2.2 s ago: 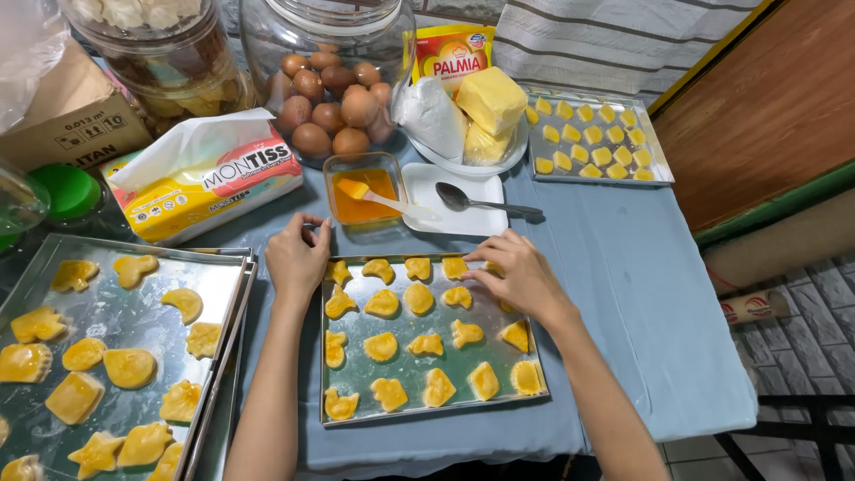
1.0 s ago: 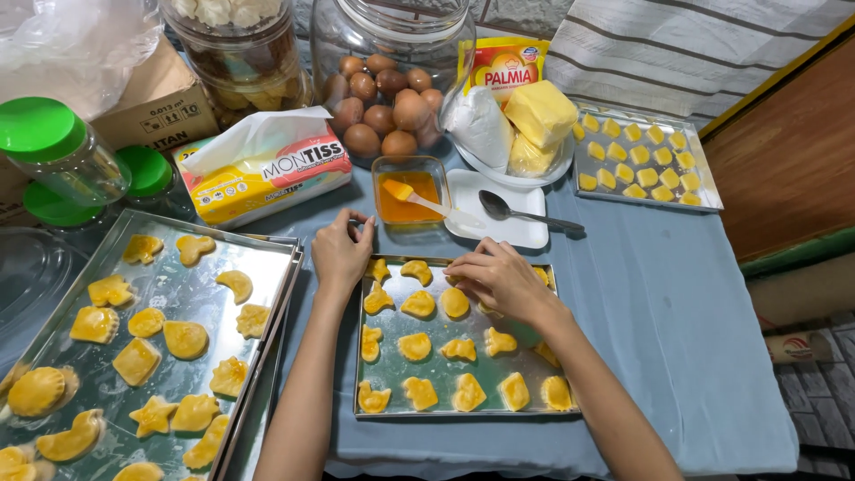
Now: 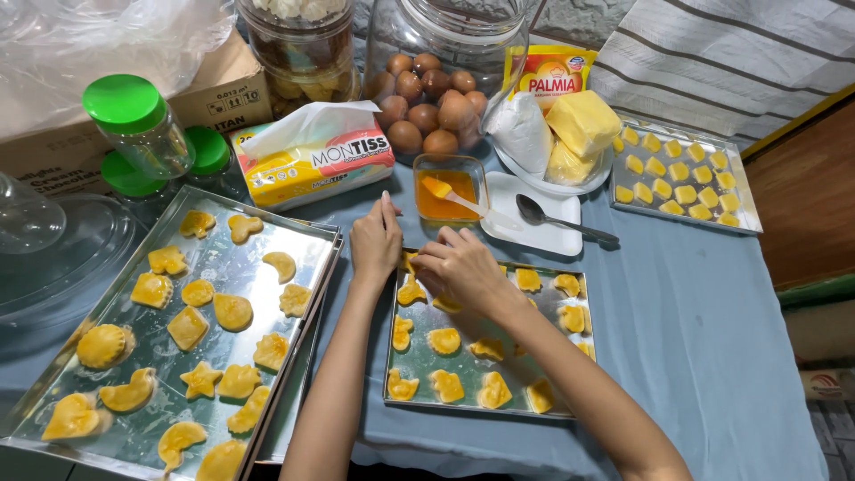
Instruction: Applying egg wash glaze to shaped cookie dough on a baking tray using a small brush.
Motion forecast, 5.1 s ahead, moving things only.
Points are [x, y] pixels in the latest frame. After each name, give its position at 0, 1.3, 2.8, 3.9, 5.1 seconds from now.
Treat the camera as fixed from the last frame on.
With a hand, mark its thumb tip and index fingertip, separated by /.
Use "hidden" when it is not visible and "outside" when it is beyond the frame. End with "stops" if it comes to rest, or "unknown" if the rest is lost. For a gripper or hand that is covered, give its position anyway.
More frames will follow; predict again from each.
pastry brush with yellow bristles and clear handle: [466, 203] [466, 203] [510, 209] [529, 210] [525, 213]
right hand: [418, 269]/[420, 264] [529, 277]/[538, 240] [539, 229]/[530, 212] [581, 225]/[574, 213] [576, 224]/[571, 216]

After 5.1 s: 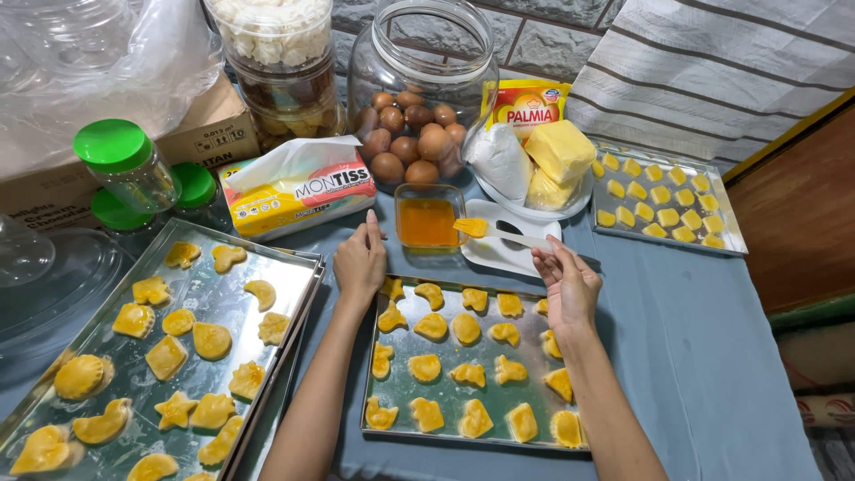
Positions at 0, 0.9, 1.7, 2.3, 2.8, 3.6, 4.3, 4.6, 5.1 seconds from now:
pastry brush with yellow bristles and clear handle: [506, 237] [454, 272] [440, 276] [441, 273] [440, 271] [483, 268] [504, 245] [506, 243] [509, 232]
left hand: [372, 215]/[385, 241] [346, 215]/[379, 237] [346, 214]/[379, 234] [347, 214]/[381, 233] [350, 214]/[383, 233] [352, 215]/[383, 236] stops
right hand: [555, 246]/[551, 238] [513, 262]/[502, 253] [496, 269]/[485, 259] [497, 267]/[486, 256] [497, 267]/[487, 256] [541, 255]/[527, 252] [564, 252]/[549, 243] stops

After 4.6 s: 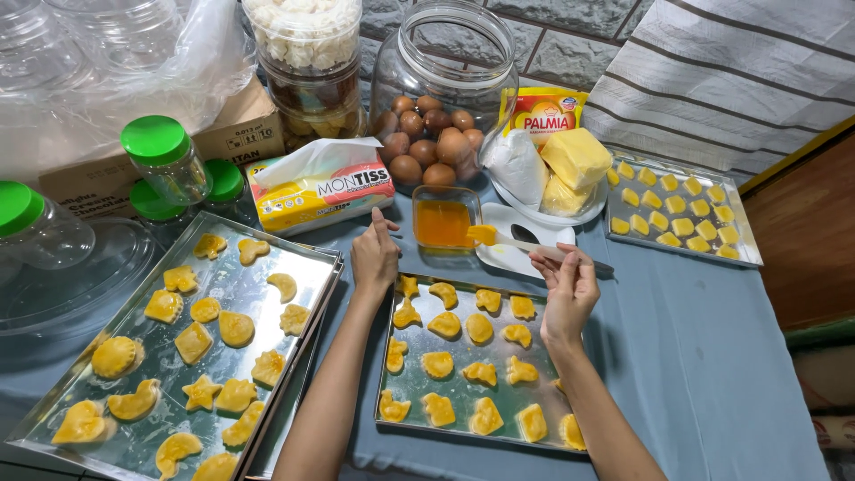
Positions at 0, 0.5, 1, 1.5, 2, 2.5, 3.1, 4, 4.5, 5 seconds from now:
pastry brush with yellow bristles and clear handle: [520, 244] [524, 234] [500, 249] [493, 257] [499, 272] [485, 282] [485, 286] [491, 284] [495, 288] [506, 289]
right hand: [574, 256]/[560, 246] [575, 256]/[561, 250] [535, 266]/[531, 265] [534, 269]/[529, 270] [565, 268]/[552, 272] [533, 271]/[520, 271] [536, 277]/[521, 279] [550, 272]/[535, 270] [548, 276]/[532, 274] [563, 277]/[547, 273]

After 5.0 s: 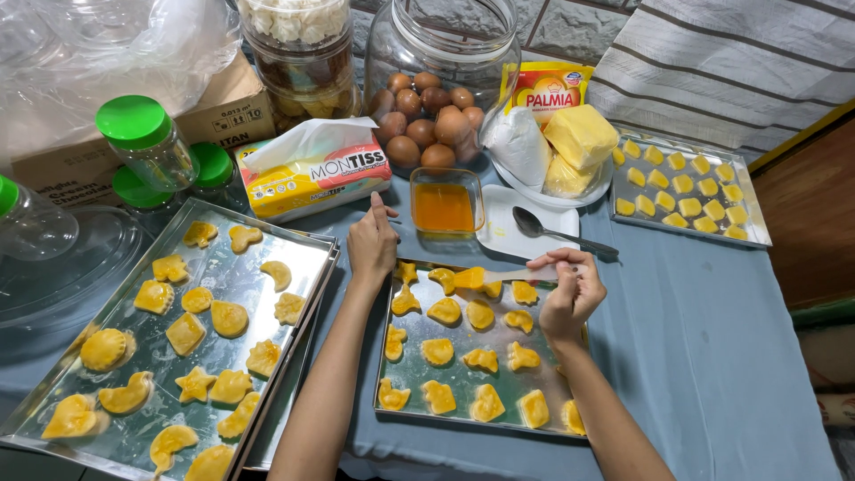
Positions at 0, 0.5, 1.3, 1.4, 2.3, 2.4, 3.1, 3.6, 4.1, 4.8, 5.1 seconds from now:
pastry brush with yellow bristles and clear handle: [508, 275] [515, 255] [528, 266] [529, 266] [542, 261] [533, 265] [548, 250] [529, 263] [536, 262] [536, 263] [532, 257]
right hand: [566, 263]/[550, 259] [583, 233]/[572, 225] [583, 232]/[569, 234] [586, 233]/[571, 234] [612, 230]/[594, 230] [599, 230]/[580, 231] [621, 224]/[600, 226] [589, 232]/[571, 237] [598, 231]/[579, 237] stops

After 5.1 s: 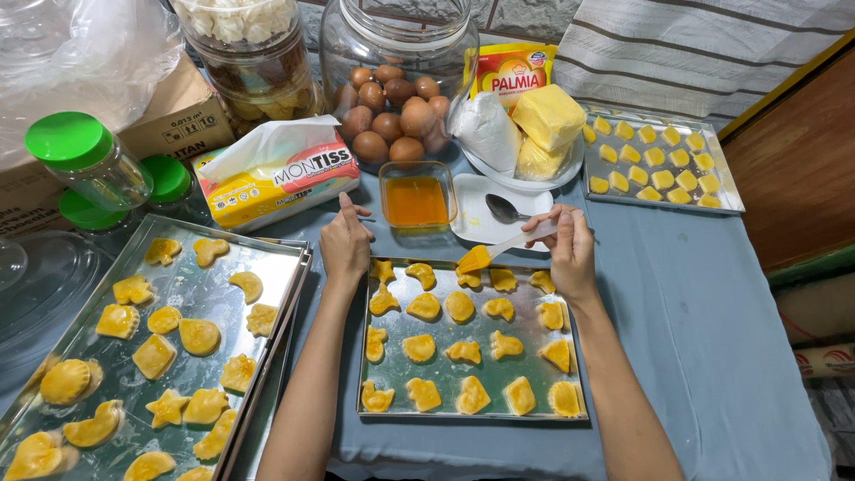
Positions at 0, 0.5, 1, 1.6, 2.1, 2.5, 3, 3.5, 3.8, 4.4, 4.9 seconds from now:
pastry brush with yellow bristles and clear handle: [508, 244] [506, 251] [526, 246] [527, 238] [524, 243] [526, 247] [524, 238] [507, 250] [528, 242] [521, 237] [514, 240]
right hand: [570, 214]/[550, 219] [562, 216]/[545, 222] [589, 211]/[570, 216] [594, 213]/[575, 216] [584, 213]/[567, 217] [587, 212]/[570, 217] [590, 215]/[571, 218] [569, 215]/[551, 222] [594, 213]/[576, 217] [587, 216]/[568, 220] [580, 210]/[563, 223]

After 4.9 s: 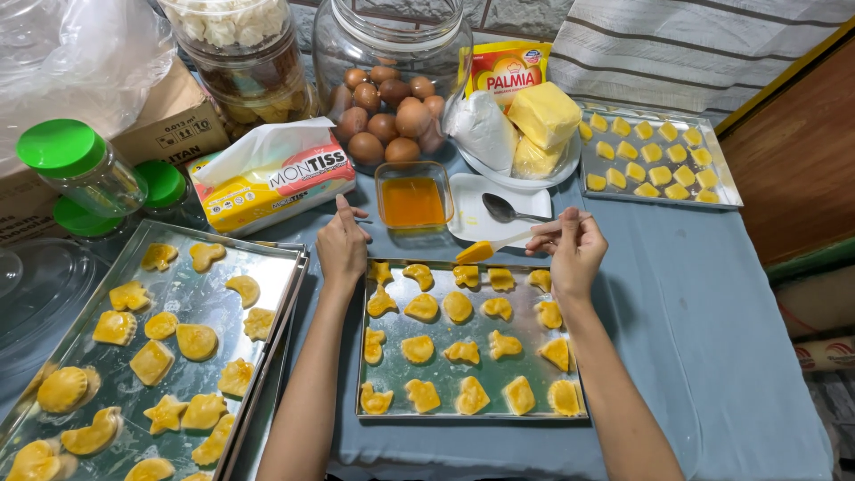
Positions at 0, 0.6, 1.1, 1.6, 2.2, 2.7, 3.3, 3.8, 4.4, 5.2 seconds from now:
pastry brush with yellow bristles and clear handle: [512, 239] [500, 233] [506, 228] [518, 235] [526, 238] [518, 243] [515, 248] [544, 248] [554, 244] [539, 247]
right hand: [577, 208]/[560, 221] [549, 215]/[540, 215] [566, 215]/[553, 214] [581, 211]/[564, 213] [589, 211]/[569, 212] [573, 211]/[554, 216] [565, 214]/[547, 220] [607, 208]/[583, 214] [621, 206]/[592, 213] [593, 207]/[568, 218]

